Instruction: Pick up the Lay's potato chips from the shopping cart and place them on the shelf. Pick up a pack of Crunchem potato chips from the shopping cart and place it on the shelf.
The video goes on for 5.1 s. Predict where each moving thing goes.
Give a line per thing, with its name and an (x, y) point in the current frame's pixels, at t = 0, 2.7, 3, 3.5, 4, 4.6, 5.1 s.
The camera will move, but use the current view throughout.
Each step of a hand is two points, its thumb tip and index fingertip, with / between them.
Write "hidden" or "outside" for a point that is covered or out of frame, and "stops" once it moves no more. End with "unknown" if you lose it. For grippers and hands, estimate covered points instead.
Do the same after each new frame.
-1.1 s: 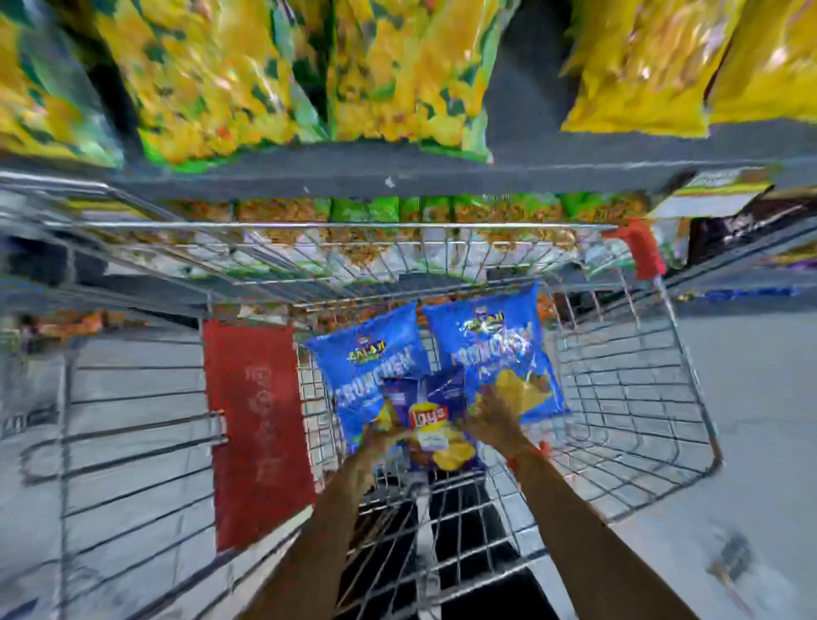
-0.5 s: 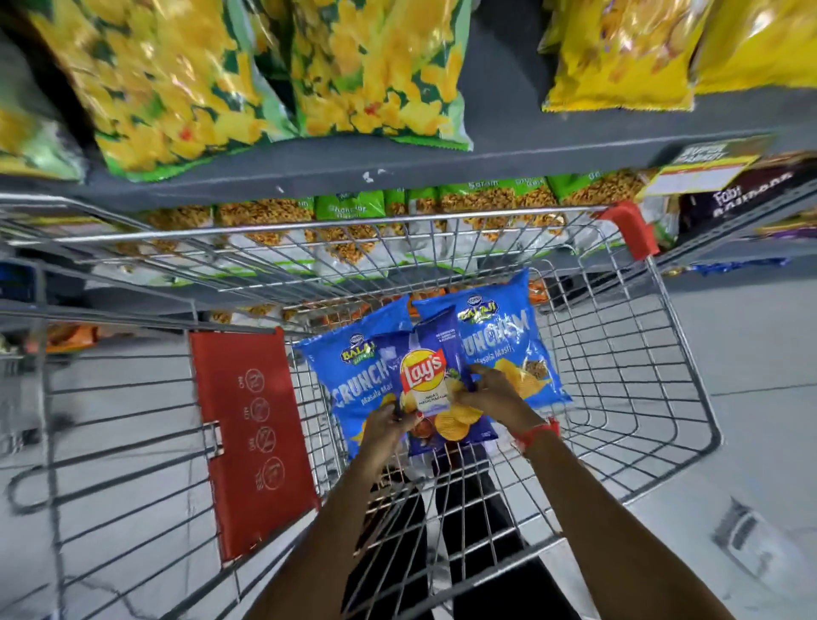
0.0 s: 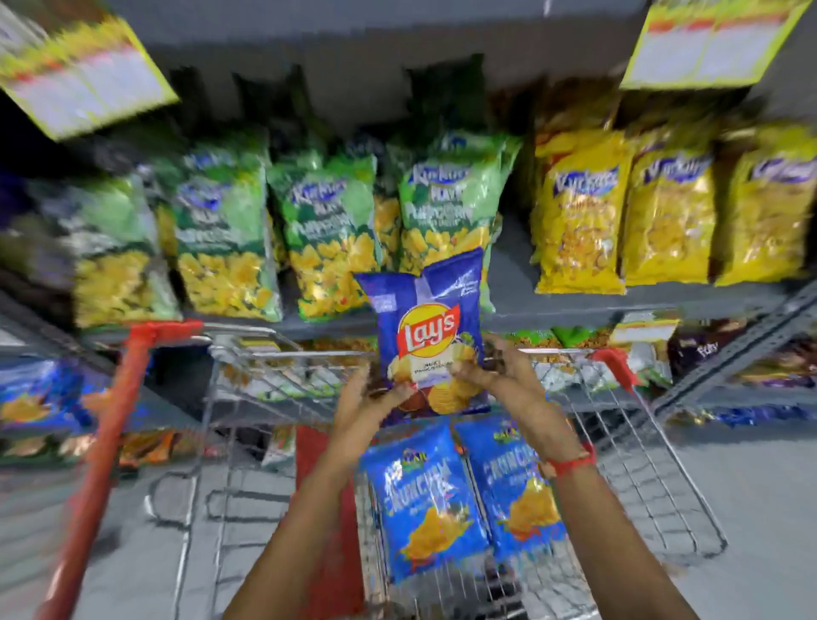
dark blue Lay's chips bag: (429, 339) hidden hidden hidden outside stops
blue Crunchem chips bag: (425, 499) (430, 510) (437, 488) (417, 435) (421, 142) outside outside
left hand: (407, 398)/(400, 376) (422, 546)/(412, 540) (427, 518)/(421, 509) (408, 479)/(398, 462) (417, 183)/(394, 134) outside outside
right hand: (456, 376)/(462, 349) (445, 536)/(467, 516) (459, 516)/(469, 498) (457, 478)/(465, 448) (528, 184)/(560, 108) outside outside

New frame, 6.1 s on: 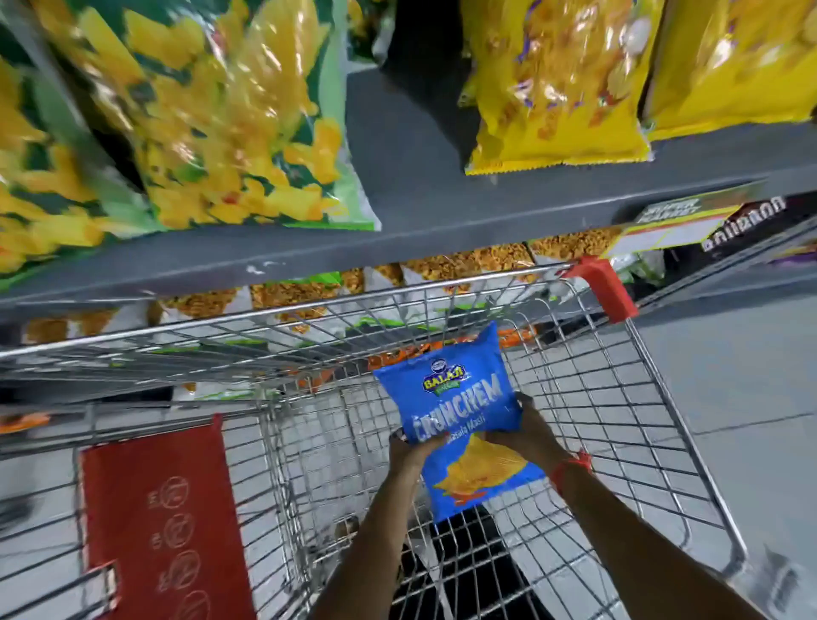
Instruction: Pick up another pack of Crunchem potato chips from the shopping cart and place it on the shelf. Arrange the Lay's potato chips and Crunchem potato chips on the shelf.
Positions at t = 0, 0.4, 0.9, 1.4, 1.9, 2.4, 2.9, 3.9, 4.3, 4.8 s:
blue Crunchem chips bag: (460, 422) (462, 430) (520, 403) hidden hidden hidden hidden hidden hidden hidden
left hand: (456, 439)/(436, 433) (460, 450)/(430, 442) (475, 490)/(421, 419) unknown
right hand: (472, 437)/(502, 404) (487, 459)/(514, 426) (579, 527)/(605, 446) unknown

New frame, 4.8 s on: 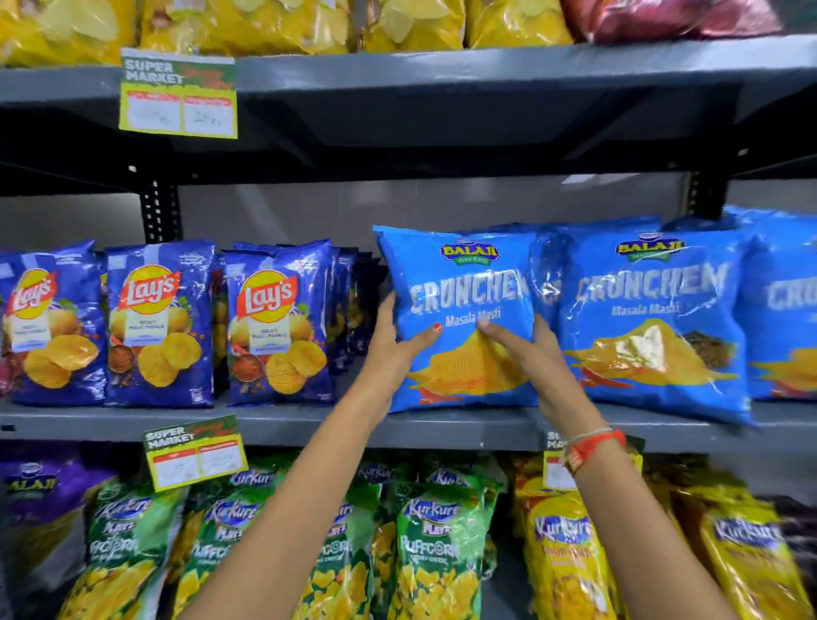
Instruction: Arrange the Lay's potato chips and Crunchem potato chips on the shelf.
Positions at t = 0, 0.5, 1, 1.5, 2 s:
blue Crunchem chips bag: (651, 320) (651, 320) (651, 320) (636, 318) (631, 313)
left hand: (439, 330)/(405, 290) (414, 334)/(392, 295) (419, 312)/(377, 277) (636, 341)/(576, 298) (620, 324)/(586, 322)
right hand: (480, 326)/(493, 311) (467, 335)/(500, 299) (504, 318)/(546, 281) (678, 338)/(759, 319) (678, 348)/(678, 334)

